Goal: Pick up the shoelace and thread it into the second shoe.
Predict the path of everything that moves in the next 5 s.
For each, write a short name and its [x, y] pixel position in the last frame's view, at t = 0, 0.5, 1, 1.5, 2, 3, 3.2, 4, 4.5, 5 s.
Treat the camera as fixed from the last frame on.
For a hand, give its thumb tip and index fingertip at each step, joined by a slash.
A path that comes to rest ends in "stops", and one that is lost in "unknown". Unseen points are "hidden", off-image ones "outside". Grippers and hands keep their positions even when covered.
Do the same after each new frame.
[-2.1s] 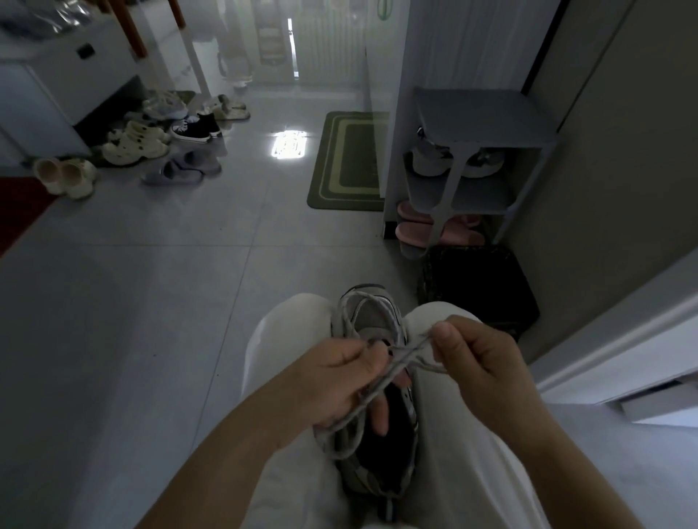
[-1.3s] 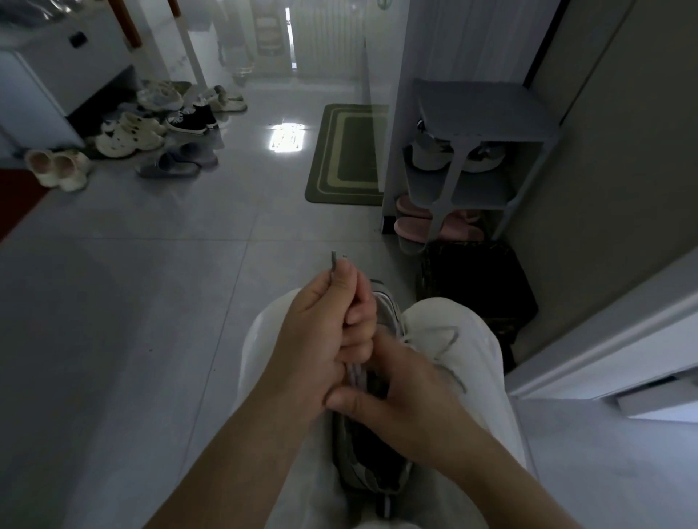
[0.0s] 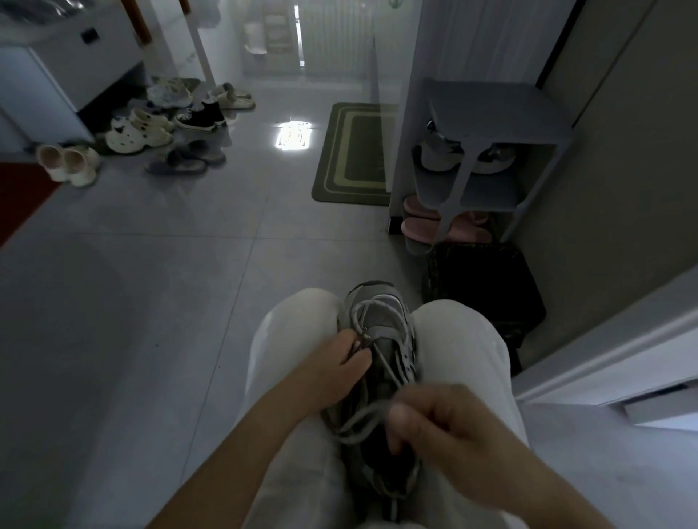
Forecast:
gray shoelace: [380, 376] [380, 385] [390, 403] [394, 393] [419, 415] [395, 442] [371, 412] [390, 373] [414, 401] [383, 391]
left hand: [368, 347]/[356, 357] [369, 350]/[355, 363] [369, 349]/[362, 357] [395, 289]/[401, 317] [419, 320]/[437, 343] [372, 448]/[367, 445] [260, 334]/[244, 359] [391, 394]/[386, 394] [463, 476]/[445, 454] [336, 353]/[331, 395]
right hand: [381, 398]/[393, 436] [380, 381]/[418, 403] [397, 463]/[435, 478] [402, 299]/[383, 291] [431, 221]/[418, 221] [413, 429]/[432, 440] [421, 388]/[436, 405] [396, 422]/[409, 434] [407, 361]/[380, 377] [382, 376]/[409, 356]

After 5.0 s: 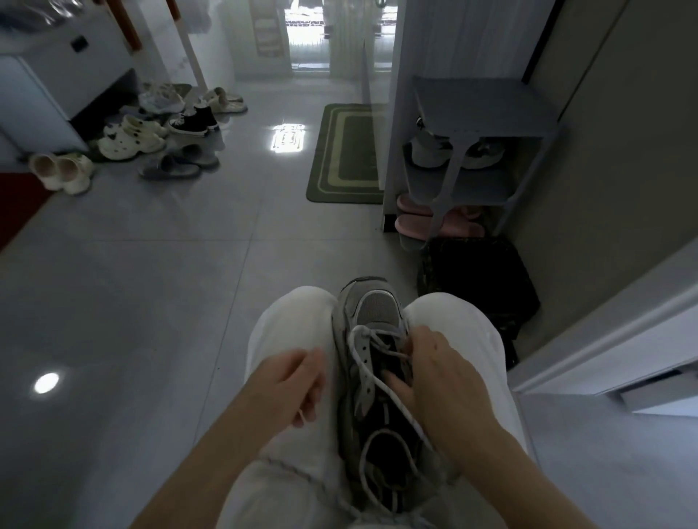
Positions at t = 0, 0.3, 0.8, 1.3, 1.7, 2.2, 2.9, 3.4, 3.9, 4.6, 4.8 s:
gray shoelace: [376, 382] [383, 387] [387, 333] [433, 326] [383, 339] [376, 339] [392, 334] [404, 320] [403, 325] [396, 312] [396, 311]
gray sneaker: [380, 387] [383, 387] [383, 387] [383, 387] [383, 387] [383, 387] [392, 382] [392, 372] [388, 368] [386, 363] [387, 362]
left hand: [329, 345]/[325, 386] [376, 329]/[388, 335] [263, 348]/[254, 351] [414, 356]/[413, 382] [397, 367]/[399, 380] [261, 376]/[245, 386] [392, 365]/[397, 359] [407, 339]/[408, 338] [385, 336]/[385, 341] [388, 325]/[385, 329] [388, 321]/[383, 328]
right hand: [376, 367]/[401, 347] [393, 346]/[409, 366] [559, 234]/[552, 273] [505, 257]/[488, 275] [380, 367]/[372, 359] [433, 351]/[425, 349] [412, 338]/[414, 338] [412, 325]/[407, 322] [404, 360]/[422, 379] [412, 346]/[417, 365] [411, 344]/[418, 363]

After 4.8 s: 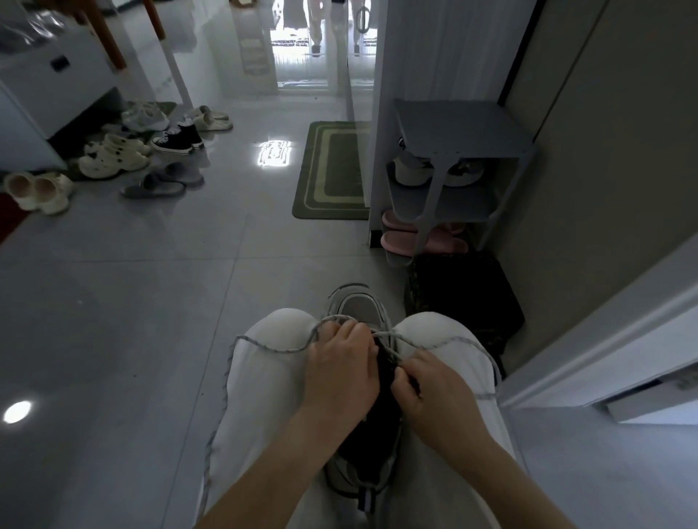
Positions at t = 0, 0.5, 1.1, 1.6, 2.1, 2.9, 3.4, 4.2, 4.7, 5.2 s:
gray shoelace: [382, 336] [382, 338] [365, 343] [400, 342] [396, 342] [398, 343] [359, 349] [367, 343] [362, 305] [365, 307]
left hand: [374, 346]/[369, 353] [369, 359]/[363, 368] [285, 377]/[297, 358] [386, 344]/[386, 344] [377, 354]/[376, 359] [392, 350]/[388, 343] [283, 392]/[264, 394] [337, 337]/[331, 343] [241, 243]/[262, 267] [225, 360]/[222, 384]
right hand: [397, 370]/[405, 389] [407, 371]/[407, 382] [389, 379]/[402, 395] [399, 376]/[412, 395] [392, 379]/[415, 405] [397, 377]/[420, 405] [400, 375]/[424, 409] [391, 347]/[398, 350] [359, 225]/[361, 241] [356, 202]/[353, 208]

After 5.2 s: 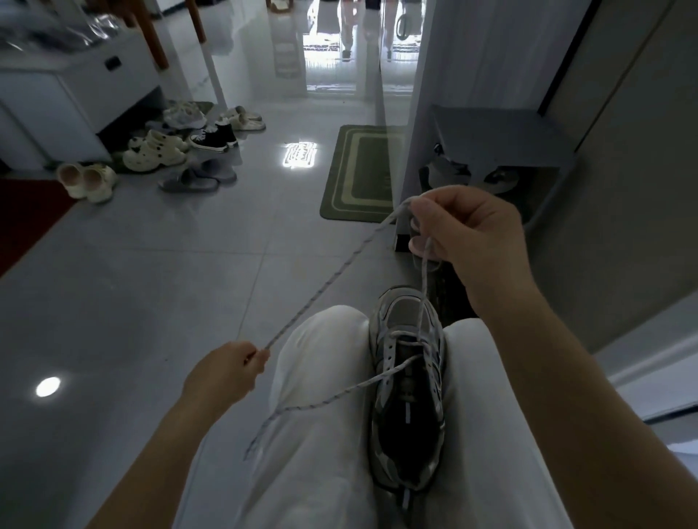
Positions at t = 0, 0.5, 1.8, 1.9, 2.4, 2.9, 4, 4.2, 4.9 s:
gray shoelace: [406, 305] [389, 339] [382, 329] [382, 328] [402, 349] [387, 344] [381, 343] [391, 348] [412, 350]
gray sneaker: [408, 389] [408, 389] [406, 396] [407, 394] [407, 393] [394, 388] [396, 390] [393, 390] [399, 390]
left hand: [262, 348]/[258, 371] [375, 328]/[372, 334] [383, 353]/[385, 347] [382, 354]/[386, 347] [382, 352]/[384, 357] [372, 352]/[376, 360] [374, 358]/[374, 323] [374, 357]/[370, 331] [398, 362]/[373, 376]
right hand: [412, 202]/[410, 208] [391, 283]/[391, 285] [383, 352]/[379, 342] [386, 355]/[383, 349] [484, 357]/[497, 344] [474, 344]/[481, 345] [385, 365]/[389, 357] [414, 355]/[424, 357] [473, 319]/[487, 356]

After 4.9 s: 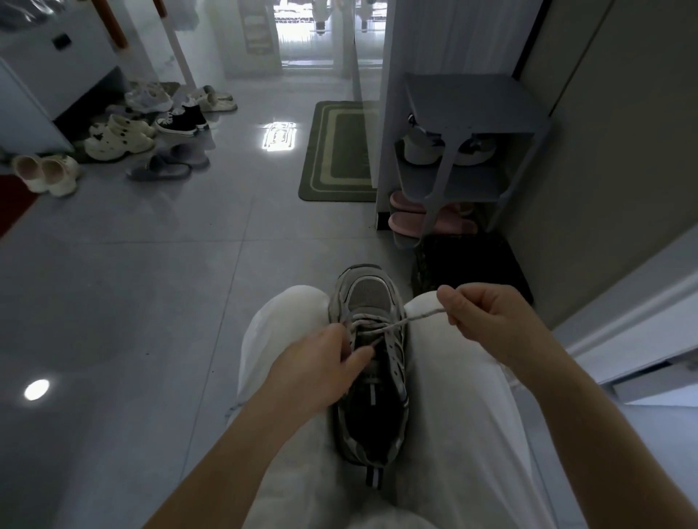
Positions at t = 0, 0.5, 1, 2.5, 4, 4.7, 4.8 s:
gray shoelace: [382, 326] [388, 320] [404, 321] [396, 314] [357, 332] [390, 315] [388, 313]
left hand: [371, 340]/[347, 355] [353, 304]/[355, 311] [370, 327]/[377, 348] [386, 337]/[395, 326] [231, 328]/[240, 324] [385, 350]/[384, 338] [387, 343]/[386, 335]
right hand: [441, 291]/[457, 327] [455, 265]/[431, 274] [466, 257]/[453, 263] [411, 334]/[407, 341] [410, 360]/[421, 318] [395, 353]/[412, 378] [395, 350]/[413, 375]

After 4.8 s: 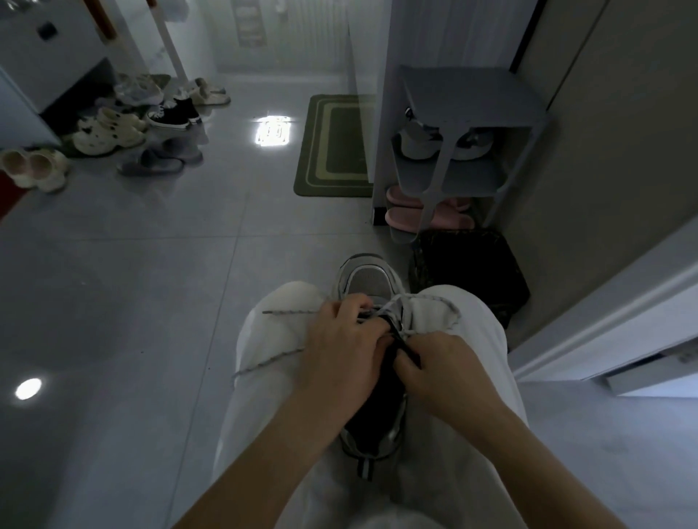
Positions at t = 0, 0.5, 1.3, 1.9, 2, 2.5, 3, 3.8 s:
gray shoelace: [387, 309] [373, 308] [375, 312] [348, 332] [341, 335] [362, 328] [357, 329] [363, 326]
gray sneaker: [376, 358] [366, 360] [365, 357] [361, 358] [359, 361] [361, 360] [361, 360] [369, 359]
left hand: [387, 339]/[385, 330] [373, 336]/[372, 338] [370, 336]/[368, 327] [296, 344]/[293, 348] [256, 358]/[255, 360] [352, 345]/[347, 336] [355, 357]/[338, 334] [331, 322]/[336, 328]
right hand: [395, 346]/[414, 371] [382, 344]/[401, 367] [382, 342]/[402, 365] [399, 353]/[416, 374] [388, 355]/[401, 373] [364, 350]/[377, 328] [366, 352]/[374, 327] [396, 347]/[386, 328]

